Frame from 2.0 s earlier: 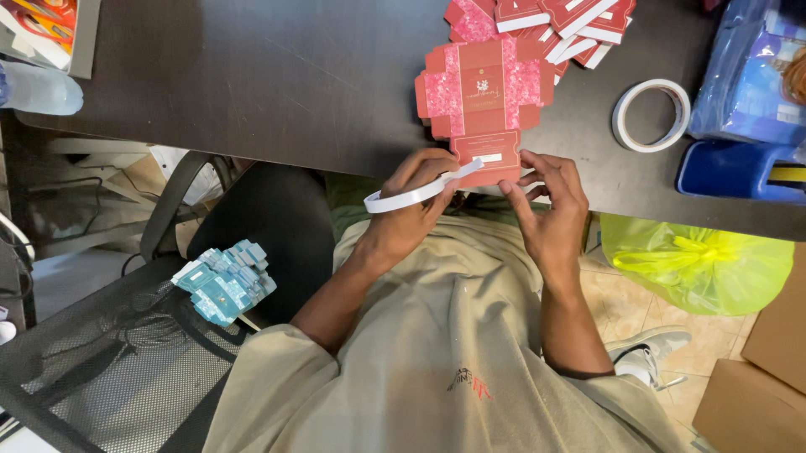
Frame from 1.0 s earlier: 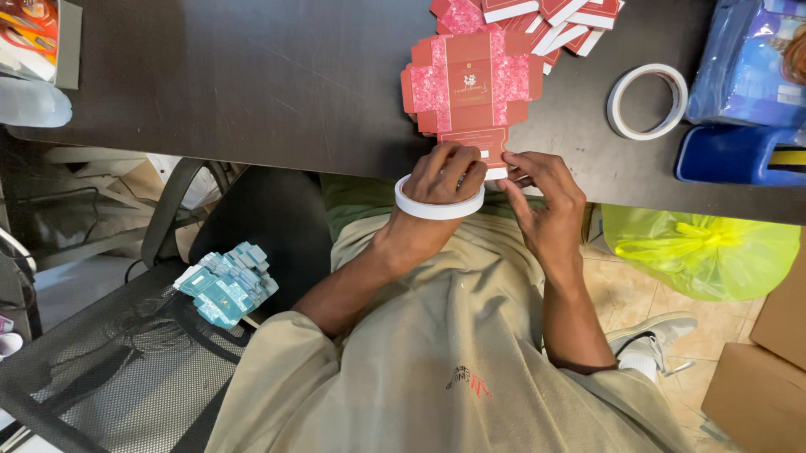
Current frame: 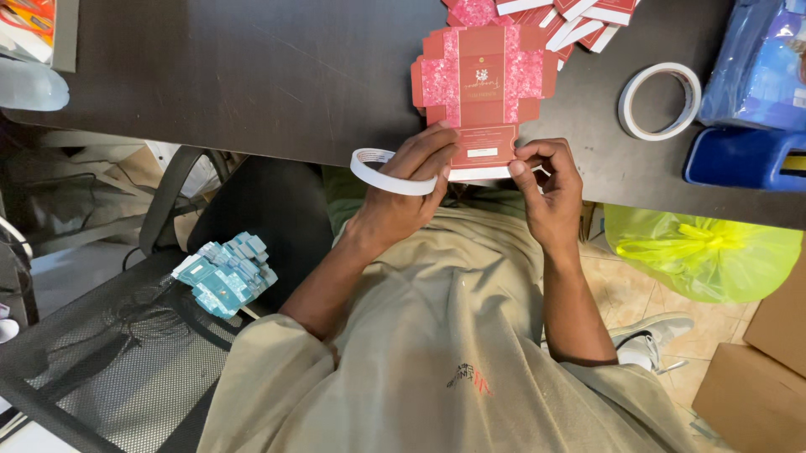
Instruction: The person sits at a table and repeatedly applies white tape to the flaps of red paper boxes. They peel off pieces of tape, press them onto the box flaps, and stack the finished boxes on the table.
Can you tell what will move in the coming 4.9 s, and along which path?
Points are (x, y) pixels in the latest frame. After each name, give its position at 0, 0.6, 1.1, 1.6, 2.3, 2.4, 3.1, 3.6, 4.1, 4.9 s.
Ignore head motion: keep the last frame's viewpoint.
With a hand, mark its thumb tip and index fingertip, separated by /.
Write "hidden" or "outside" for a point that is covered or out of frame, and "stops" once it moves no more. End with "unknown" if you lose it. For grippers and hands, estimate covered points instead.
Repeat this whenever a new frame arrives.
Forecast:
white tape roll: (393, 172) (393, 178) (391, 178) (408, 174) (364, 184) (383, 194) (416, 203) (426, 201) (424, 198) (396, 177)
flat red paper box: (484, 88) (483, 88) (482, 91) (481, 91) (666, 45) outside hidden hidden hidden hidden
left hand: (448, 164)/(461, 147) (448, 165)/(460, 147) (441, 168)/(459, 150) (443, 186)/(464, 152) (381, 180)/(415, 155) (413, 189)/(433, 157) (487, 194)/(489, 180) (485, 178)/(480, 170) (481, 174)/(479, 168) (453, 162)/(463, 157)
right hand: (516, 160)/(523, 151) (514, 160)/(522, 151) (463, 160)/(467, 133) (463, 176)/(471, 134) (748, 127)/(754, 117) (641, 70)/(677, 28) (517, 187)/(536, 151) (532, 161)/(516, 148) (527, 161)/(517, 148) (515, 159)/(519, 146)

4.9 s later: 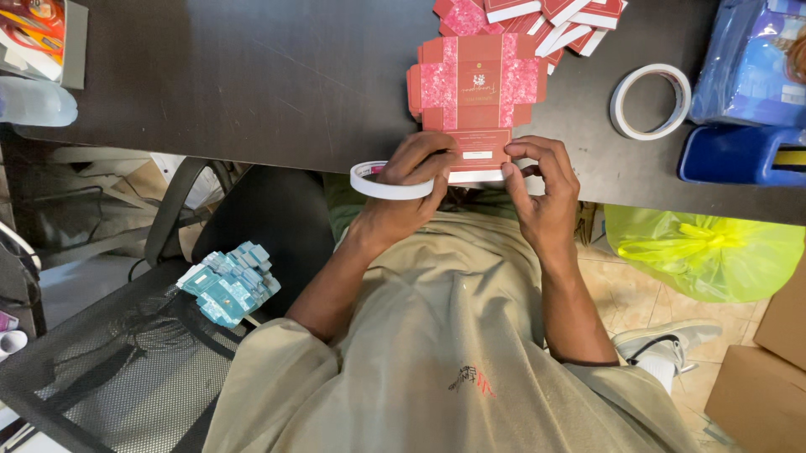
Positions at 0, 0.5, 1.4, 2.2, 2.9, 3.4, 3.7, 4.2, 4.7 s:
white tape roll: (392, 180) (394, 184) (402, 190) (350, 199) (414, 226) (418, 199) (428, 198) (432, 198) (435, 198)
flat red paper box: (477, 94) (478, 93) (477, 95) (575, 100) hidden hidden hidden hidden hidden
left hand: (447, 164)/(457, 160) (443, 165)/(460, 160) (446, 175)/(470, 165) (384, 198)/(401, 173) (474, 226)/(475, 209) (471, 173)/(470, 165) (473, 170)/(475, 168) (466, 167)/(475, 171) (471, 173)/(474, 175)
right hand: (507, 160)/(511, 148) (507, 159)/(510, 147) (469, 164)/(471, 129) (626, 123)/(621, 126) (476, 209)/(480, 183) (531, 170)/(535, 143) (505, 175)/(518, 138) (517, 175)/(526, 145) (518, 175)/(526, 146)

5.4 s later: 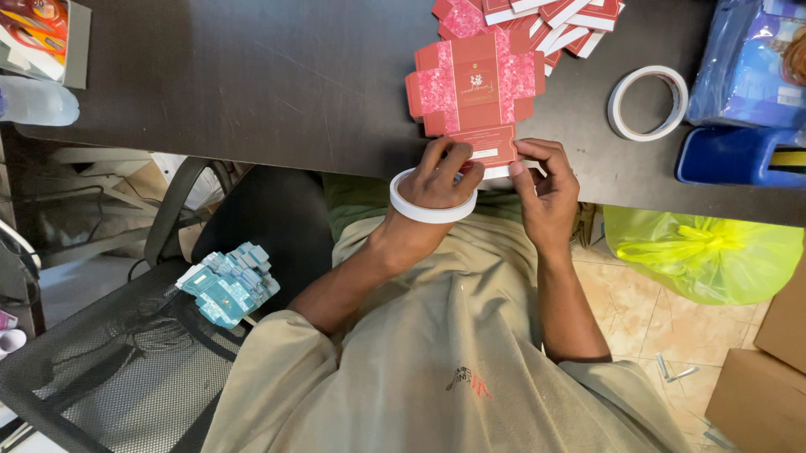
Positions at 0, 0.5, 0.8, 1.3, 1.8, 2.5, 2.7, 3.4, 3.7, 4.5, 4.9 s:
white tape roll: (433, 195) (403, 187) (405, 191) (398, 190) (378, 181) (341, 195) (344, 202) (405, 220) (419, 209) (432, 196) (437, 195)
flat red paper box: (476, 93) (476, 91) (476, 91) (473, 93) (475, 98) (456, 122) (541, 107) hidden hidden hidden hidden
flat red paper box: hidden hidden hidden hidden hidden (445, 105) (445, 105) (445, 105) (445, 105) (474, 98) (476, 101)
left hand: (465, 173)/(473, 172) (451, 169)/(467, 165) (450, 169)/(466, 164) (444, 171)/(461, 167) (429, 186)/(451, 166) (372, 189)/(393, 153) (364, 197)/(369, 170) (438, 233)/(475, 190) (486, 189)/(489, 176) (470, 169)/(470, 173) (468, 170)/(471, 169)
right hand: (519, 162)/(521, 144) (516, 161)/(520, 145) (514, 159)/(523, 140) (469, 158)/(467, 132) (472, 191)/(478, 143) (511, 166)/(493, 165) (617, 121)/(605, 123) (484, 194)/(480, 157) (525, 183)/(543, 163) (508, 173)/(518, 145) (511, 176)/(516, 145)

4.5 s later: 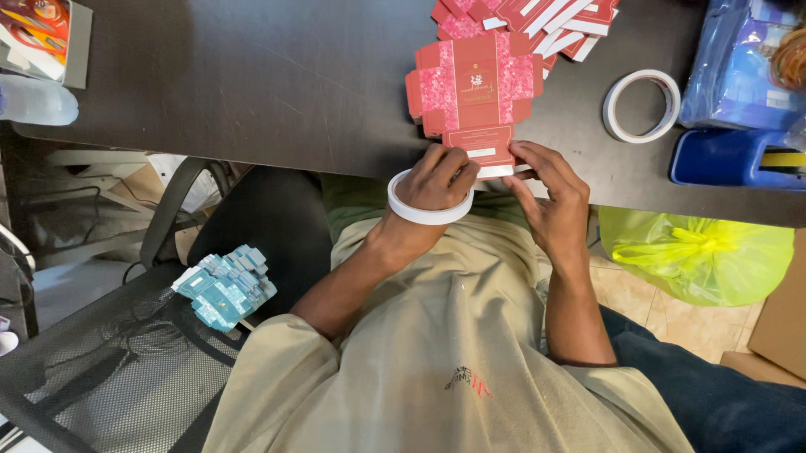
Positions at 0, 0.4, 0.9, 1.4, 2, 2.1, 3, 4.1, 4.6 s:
white tape roll: (431, 196) (436, 196) (393, 189) (390, 187) (386, 187) (387, 182) (397, 181) (334, 180) (371, 209)
flat red paper box: (476, 94) (478, 97) (474, 95) (465, 93) (455, 99) (453, 98) (453, 105) (412, 135) (485, 5)
left hand: (469, 170)/(469, 174) (466, 170)/(469, 170) (446, 169)/(452, 160) (435, 172)/(453, 160) (433, 171)/(449, 159) (432, 173)/(451, 158) (426, 206)/(448, 158) (384, 180)/(399, 162) (404, 222)/(433, 170)
right hand: (505, 173)/(515, 146) (509, 176)/(514, 146) (514, 159)/(515, 145) (512, 158)/(515, 143) (455, 160)/(456, 137) (456, 162)/(454, 138) (446, 164)/(456, 138) (533, 173)/(519, 170) (522, 152)/(546, 114)

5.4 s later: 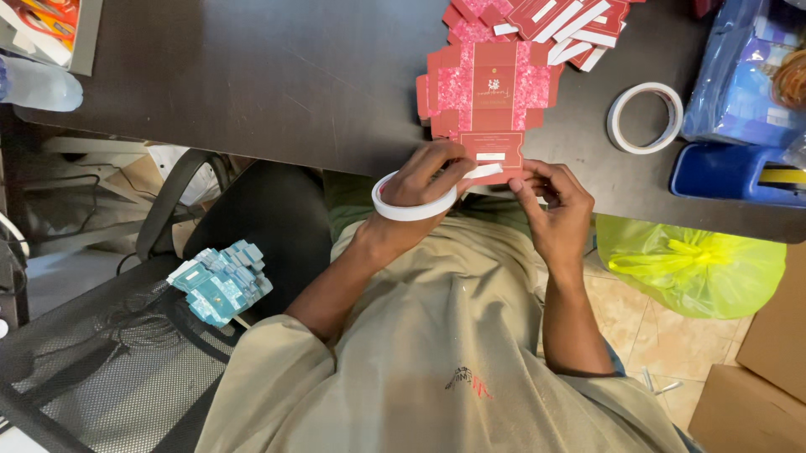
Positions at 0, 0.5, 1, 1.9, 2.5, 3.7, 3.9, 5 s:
white tape roll: (414, 195) (414, 199) (423, 219) (435, 196) (433, 194) (401, 184) (400, 186) (406, 188)
left hand: (472, 176)/(472, 165) (467, 180)/(469, 171) (487, 195)/(488, 191) (489, 181)/(488, 171) (488, 182)/(486, 172) (447, 174)/(472, 160) (448, 175)/(472, 159) (451, 183)/(468, 166)
right hand: (515, 180)/(526, 160) (510, 182)/(521, 165) (510, 192)/(514, 187) (518, 182)/(520, 158) (526, 178)/(521, 161) (517, 164)/(522, 158) (516, 165)/(521, 159) (463, 171)/(470, 148)

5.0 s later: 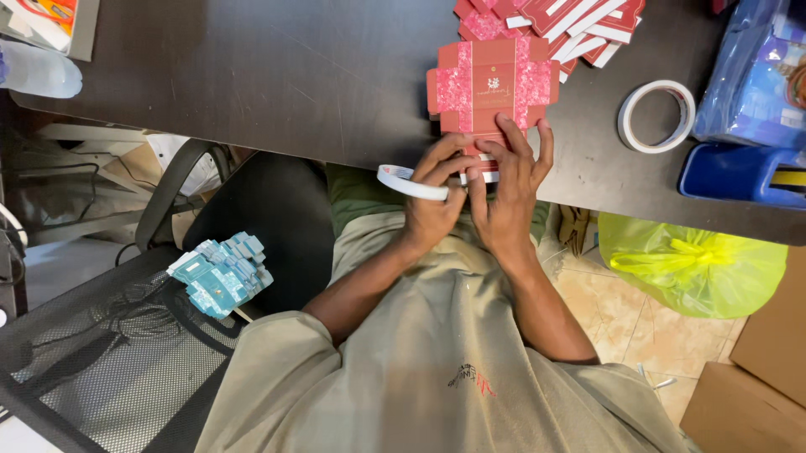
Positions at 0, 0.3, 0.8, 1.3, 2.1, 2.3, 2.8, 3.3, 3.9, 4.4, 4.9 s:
white tape roll: (413, 182) (399, 172) (361, 183) (436, 217) (445, 198) (447, 197) (449, 196) (440, 190) (448, 196) (448, 197) (405, 173)
flat red paper box: (494, 97) (494, 94) (569, 93) hidden hidden hidden hidden hidden hidden hidden hidden
left hand: (459, 178)/(477, 160) (448, 172)/(473, 154) (388, 171)/(396, 163) (502, 208)/(501, 189) (491, 168)/(492, 169) (492, 167)/(490, 171) (489, 167)/(489, 172) (489, 171)/(491, 165) (493, 168)/(494, 169) (493, 169)/(492, 171) (459, 161)/(474, 153)
right hand: (473, 166)/(480, 142) (472, 183)/(482, 143) (646, 142)/(641, 128) (489, 200)/(494, 182) (543, 169)/(527, 147) (541, 168)/(527, 147) (540, 167)/(528, 148) (534, 155)/(527, 147) (541, 156)/(527, 147) (528, 162)/(528, 147) (529, 162)/(528, 149)

